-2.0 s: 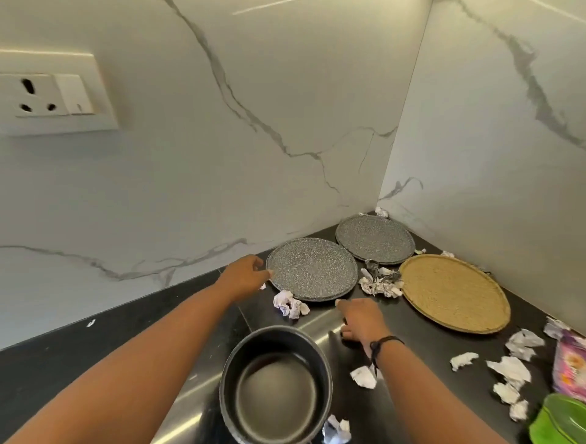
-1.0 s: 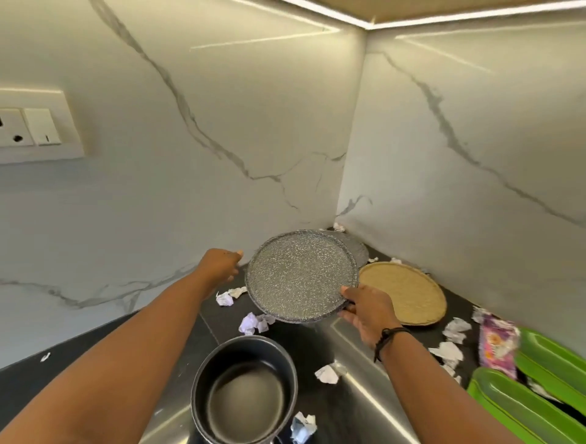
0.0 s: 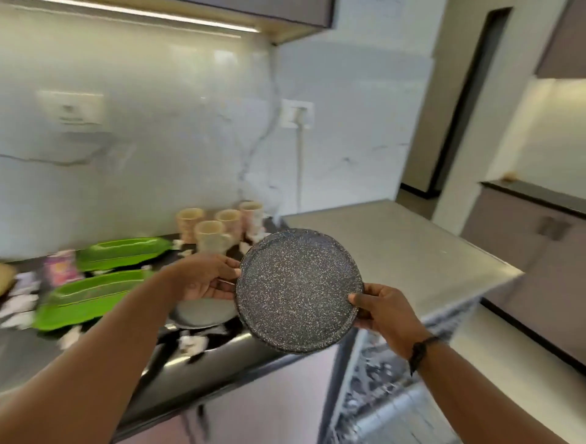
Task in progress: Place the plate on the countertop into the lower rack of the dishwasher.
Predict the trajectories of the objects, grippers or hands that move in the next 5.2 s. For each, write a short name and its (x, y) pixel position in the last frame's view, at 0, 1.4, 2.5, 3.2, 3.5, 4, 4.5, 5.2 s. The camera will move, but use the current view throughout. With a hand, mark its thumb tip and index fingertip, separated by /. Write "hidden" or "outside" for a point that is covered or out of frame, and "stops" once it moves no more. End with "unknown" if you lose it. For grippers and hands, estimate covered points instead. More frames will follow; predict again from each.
grey speckled plate: (299, 290) outside outside outside stops
left hand: (237, 277)/(243, 271) (541, 404)/(541, 400) outside/(502, 432) (490, 441)/(479, 415) outside/(412, 417) outside/(150, 396) (32, 326)/outside outside
right hand: (350, 299)/(346, 296) outside outside outside outside/(452, 425) outside/(186, 390) (60, 320)/(65, 282) outside

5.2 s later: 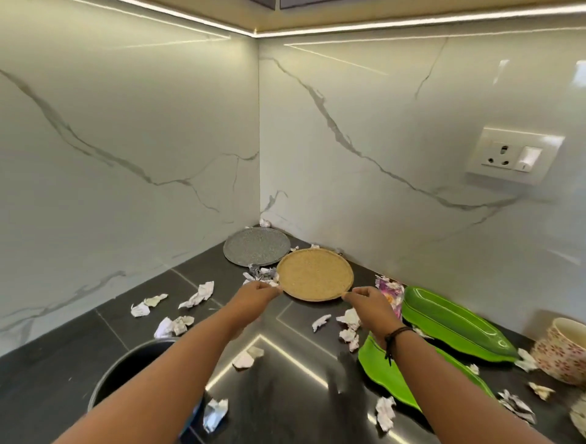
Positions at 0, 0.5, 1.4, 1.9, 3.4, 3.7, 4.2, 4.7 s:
tan speckled plate: (315, 274) (313, 272) (418, 280) hidden hidden hidden hidden hidden
left hand: (283, 288)/(276, 296) (290, 274)/(283, 283) (355, 272)/(358, 272) outside unknown
right hand: (341, 295)/(348, 297) (345, 272)/(350, 273) (491, 297)/(490, 289) unknown

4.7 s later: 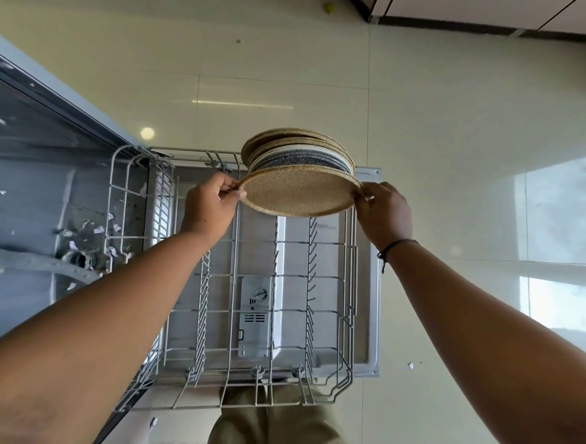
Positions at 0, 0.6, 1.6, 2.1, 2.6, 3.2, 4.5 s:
tan speckled plate: (300, 189) (303, 188) (301, 196) (300, 200) (300, 205) stops
left hand: (242, 192)/(237, 188) (244, 188)/(240, 183) (249, 194)/(245, 189) (258, 200)/(243, 190) (237, 399)/(202, 331) unknown
right hand: (360, 193)/(358, 191) (361, 194)/(360, 190) (355, 201)/(354, 199) (349, 205)/(346, 191) (295, 356)/(300, 292) unknown

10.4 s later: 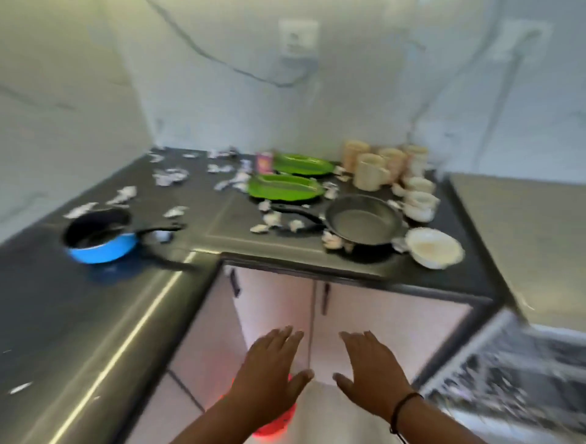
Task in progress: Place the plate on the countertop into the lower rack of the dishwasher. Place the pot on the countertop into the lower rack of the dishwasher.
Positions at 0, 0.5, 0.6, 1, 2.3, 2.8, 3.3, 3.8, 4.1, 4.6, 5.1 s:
small blue saucepan: (99, 235) (99, 235) (99, 235) (99, 235) (464, 160) outside outside outside outside outside outside
left hand: (311, 373)/(302, 332) (178, 293)/(151, 270) (164, 296)/(135, 276) (98, 286)/(73, 272) (457, 237)/(449, 242) outside outside outside outside outside outside
right hand: (332, 373)/(341, 333) (224, 274)/(222, 241) (211, 266)/(207, 231) (143, 240)/(144, 222) (474, 264)/(467, 274) outside outside outside outside outside outside

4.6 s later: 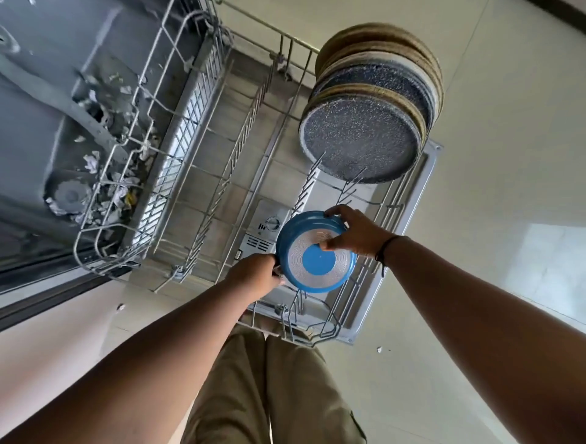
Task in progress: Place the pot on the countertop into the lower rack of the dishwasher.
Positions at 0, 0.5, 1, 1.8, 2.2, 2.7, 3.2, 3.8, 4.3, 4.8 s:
small blue saucepan: (316, 252) (314, 253) (315, 254) (315, 393) stops
left hand: (284, 277)/(279, 268) (282, 274)/(274, 255) (253, 288)/(246, 273) unknown
right hand: (319, 248)/(324, 217) (323, 244)/(327, 220) (323, 239)/(329, 218) outside unknown

